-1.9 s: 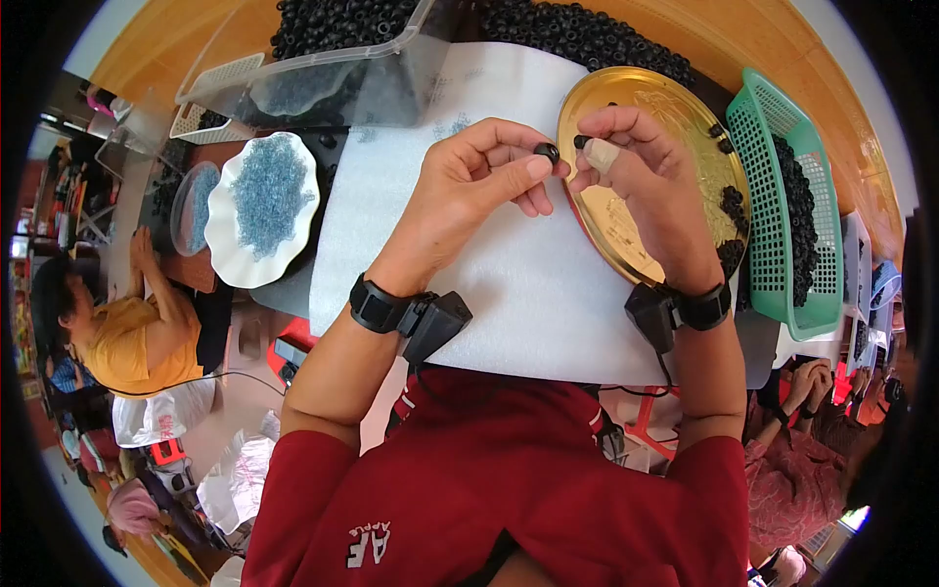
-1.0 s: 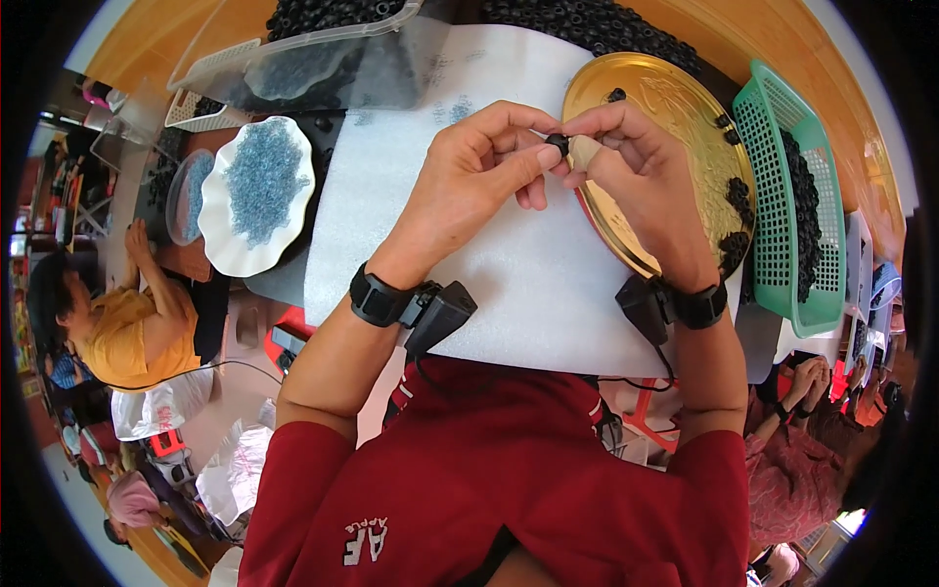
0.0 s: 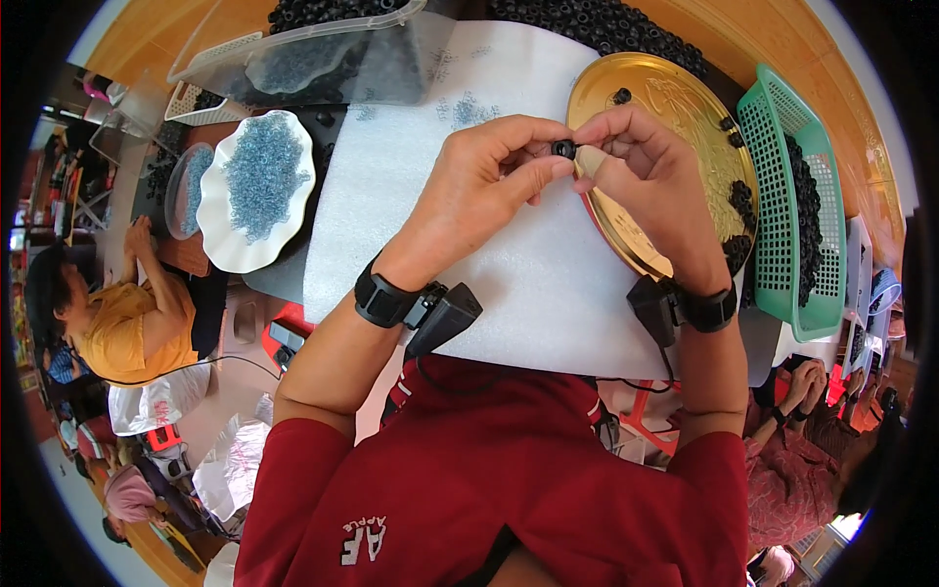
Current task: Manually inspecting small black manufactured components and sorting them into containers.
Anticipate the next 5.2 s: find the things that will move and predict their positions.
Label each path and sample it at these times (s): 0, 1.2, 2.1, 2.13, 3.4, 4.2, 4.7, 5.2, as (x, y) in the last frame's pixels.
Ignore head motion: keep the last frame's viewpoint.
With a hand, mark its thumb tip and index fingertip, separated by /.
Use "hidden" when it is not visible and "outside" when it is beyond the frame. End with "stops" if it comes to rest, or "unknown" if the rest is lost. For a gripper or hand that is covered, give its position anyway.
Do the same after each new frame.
round black plastic housing: (563, 148) (582, 168) (574, 159) (575, 160) (576, 154) (570, 140) (580, 156) (586, 171)
small black plastic insert: hidden (601, 171) (591, 160) (592, 160) hidden (589, 148) (599, 161) (604, 171)
left hand: (563, 169)/(570, 141) (579, 183)/(600, 157) (572, 166)/(595, 141) (572, 168)/(595, 142) (572, 169)/(591, 136) (563, 158)/(582, 124) (571, 173)/(596, 140) (582, 188)/(606, 157)
right hand: (593, 158)/(578, 136) (616, 169)/(570, 175) (609, 146)/(558, 147) (611, 148)/(558, 150) (596, 148)/(589, 168) (603, 157)/(585, 179) (607, 173)/(607, 191) (616, 175)/(605, 180)

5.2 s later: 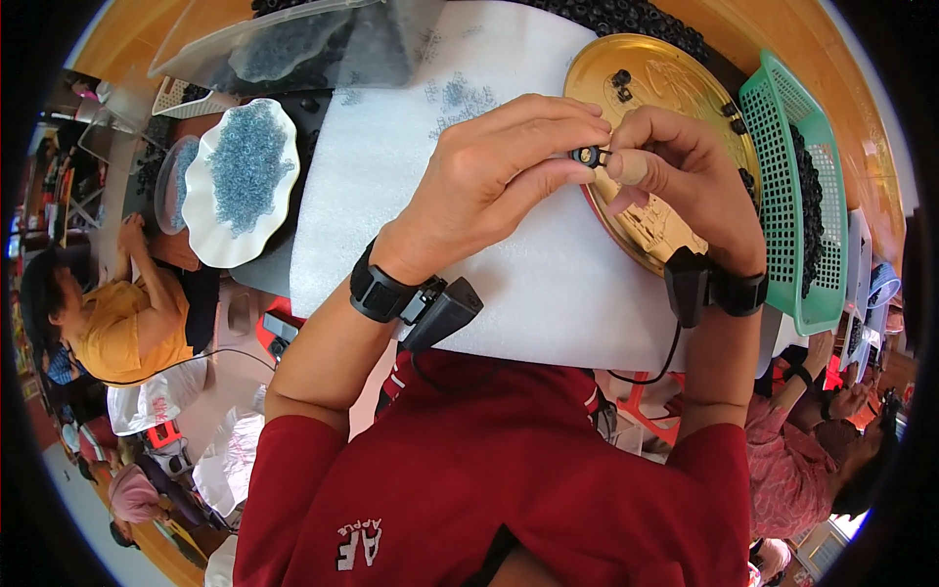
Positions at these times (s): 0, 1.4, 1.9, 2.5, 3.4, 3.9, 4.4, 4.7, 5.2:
round black plastic housing: (584, 156) (587, 161) (576, 164) (577, 146) (576, 136) (576, 144) (574, 141) (573, 143) (569, 129)
small black plastic insert: (603, 156) (606, 164) (593, 164) (593, 145) (596, 136) (594, 148) (590, 145) (589, 141) (588, 133)
left hand: (579, 174)/(605, 140) (577, 177)/(612, 145) (569, 176)/(601, 147) (571, 161)/(601, 132) (564, 151)/(596, 111) (573, 160)/(600, 125) (567, 156)/(598, 124) (564, 151)/(595, 123) (572, 151)/(595, 119)
right hand: (616, 160)/(603, 164) (616, 157)/(562, 138) (606, 159)/(542, 146) (606, 149)/(577, 144) (616, 122)/(563, 126) (611, 142)/(548, 138) (614, 143)/(547, 150) (601, 129)/(555, 151) (610, 122)/(557, 157)

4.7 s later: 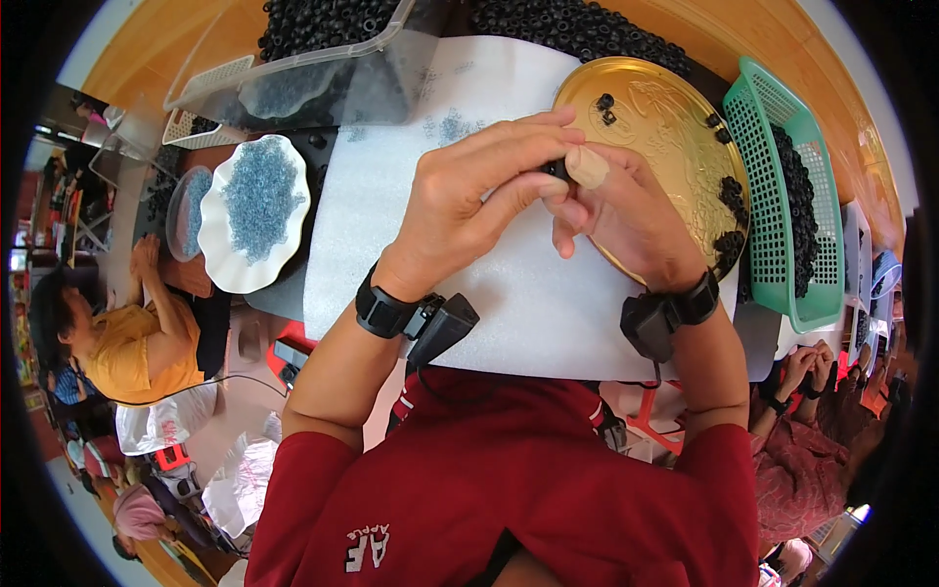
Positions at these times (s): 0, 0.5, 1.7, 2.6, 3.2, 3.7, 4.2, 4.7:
round black plastic housing: (556, 169) (551, 157) (551, 151) (552, 149) (552, 168) (550, 178) (536, 147) (256, 261)
small black plastic insert: (571, 166) (569, 159) (563, 150) (561, 148) (569, 167) (572, 179) (549, 161) (530, 146)
left hand: (548, 177)/(575, 149) (555, 176)/(575, 145) (540, 169)/(557, 133) (539, 164)/(554, 128) (548, 179)/(567, 146) (560, 196)/(581, 166) (570, 196)/(579, 118) (553, 156)/(553, 120)
right hand: (580, 154)/(540, 178) (587, 147)/(542, 183) (586, 157)/(562, 148) (577, 154)/(555, 145) (584, 164)/(555, 157) (578, 168)/(532, 173) (565, 163)/(536, 145) (565, 146)/(543, 137)

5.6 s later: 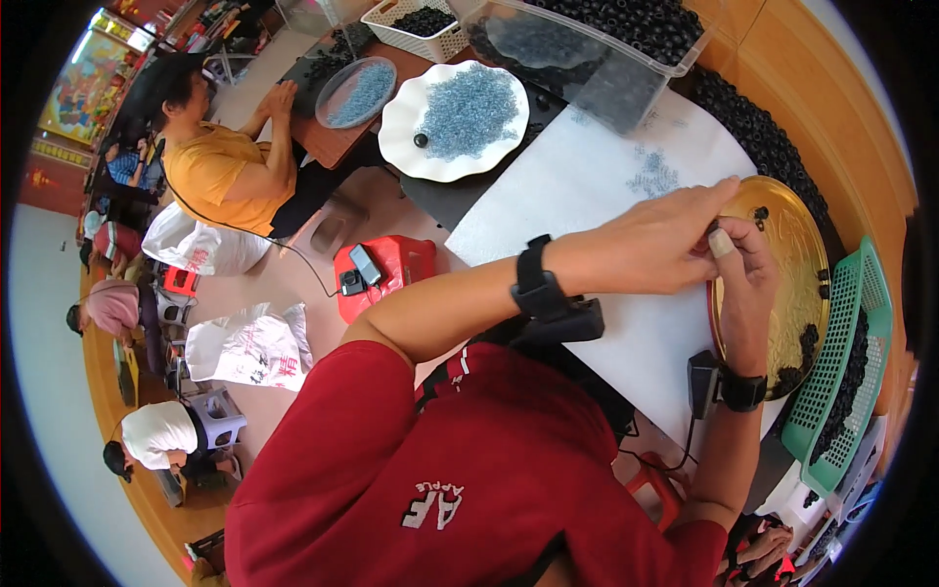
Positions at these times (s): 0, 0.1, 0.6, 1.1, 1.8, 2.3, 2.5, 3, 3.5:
round black plastic housing: (421, 141) (421, 141) (420, 139) (473, 167) (578, 234) (639, 243) (658, 233) (662, 227) (651, 211)
small black plastic insert: (639, 237) (631, 241) (585, 258) (585, 258) (620, 252) (710, 221) stops
left hand: (718, 261)/(734, 190) (687, 240)/(705, 174) (411, 129)/(413, 118) (422, 138)/(422, 126) (581, 206)/(589, 239) (638, 215)/(644, 250) (653, 213)/(668, 241) (654, 237)/(667, 218) (649, 220)/(658, 203)
right hand: (715, 236)/(708, 226) (709, 234)/(702, 226) (694, 238)/(686, 228) (677, 252)/(669, 247) (631, 266)/(633, 260) (653, 268)/(658, 243) (669, 259)/(676, 232) (687, 254)/(687, 233) (711, 199)/(709, 197)

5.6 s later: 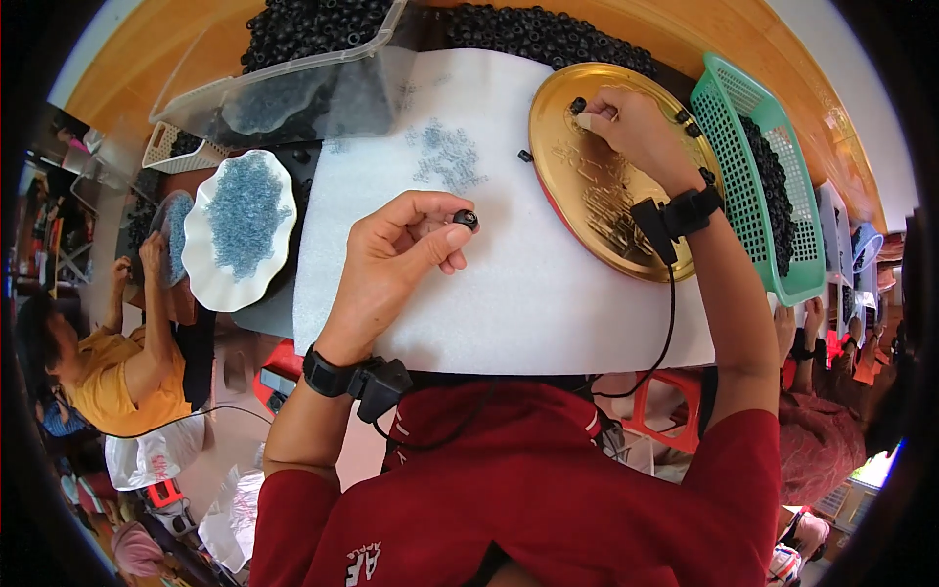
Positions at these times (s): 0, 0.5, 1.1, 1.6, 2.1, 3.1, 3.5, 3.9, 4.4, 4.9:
round black plastic housing: (465, 220) (469, 221) (467, 209) (469, 209) (475, 216) (467, 201) (472, 202) (475, 204) (477, 203) (482, 212)
small black plastic insert: hidden (548, 161) (493, 199) (498, 199) (495, 212) (496, 205) (497, 203) (501, 205) (506, 198) (505, 211)
left hand: (463, 232)/(468, 208) (466, 238)/(471, 207) (465, 231)/(473, 196) (464, 223)/(472, 196) (472, 227)/(481, 199) (469, 218)/(471, 192) (471, 223)/(477, 187) (475, 226)/(482, 193) (476, 226)/(481, 191) (480, 230)/(485, 201)
right hand: (583, 118)/(595, 118) (565, 162)/(535, 148) (513, 200)/(483, 187) (511, 206)/(494, 186) (504, 216)/(490, 199) (493, 204)/(482, 188) (504, 206)/(494, 194) (510, 219)/(502, 198) (512, 209)/(503, 186) (508, 223)/(506, 205)

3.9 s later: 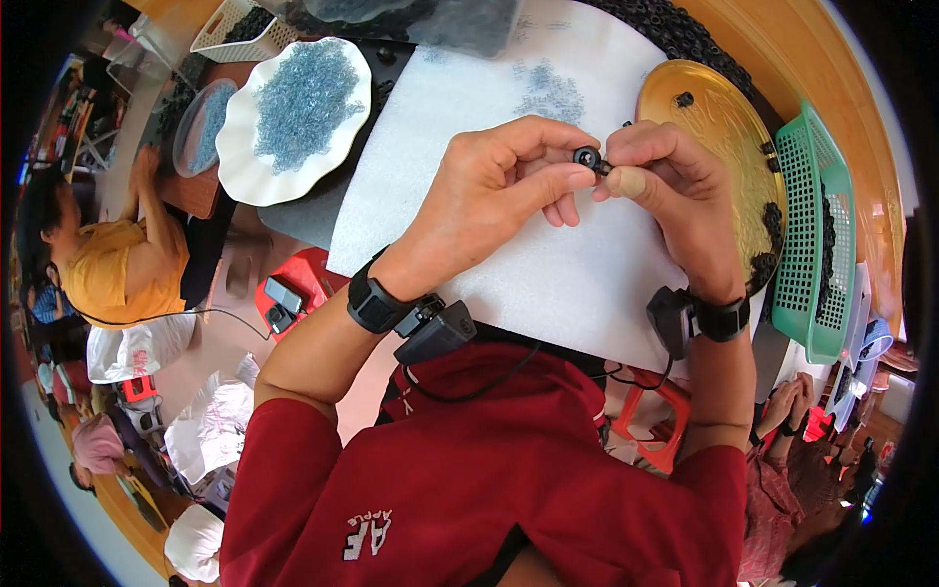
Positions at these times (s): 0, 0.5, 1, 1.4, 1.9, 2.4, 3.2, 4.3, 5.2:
round black plastic housing: (585, 157) (588, 156) (587, 167) (591, 166) (588, 161) (591, 167) (593, 176) (582, 162) (581, 178)
small black plastic insert: (605, 167) (607, 162) (602, 175) (607, 175) (604, 173) (606, 177) (614, 187) (597, 163) hidden
left hand: (580, 178)/(593, 147) (582, 179)/(593, 145) (581, 185)/(591, 157) (585, 188)/(598, 157) (582, 183)/(595, 149) (583, 188)/(600, 155) (579, 197)/(602, 152) (572, 183)/(587, 149) (579, 194)/(584, 163)
right hand: (619, 184)/(615, 160) (620, 175)/(616, 149) (611, 188)/(612, 169) (630, 178)/(611, 165) (624, 178)/(610, 160) (619, 190)/(618, 168) (630, 176)/(575, 175) (607, 169)/(603, 172) (615, 173)/(584, 212)

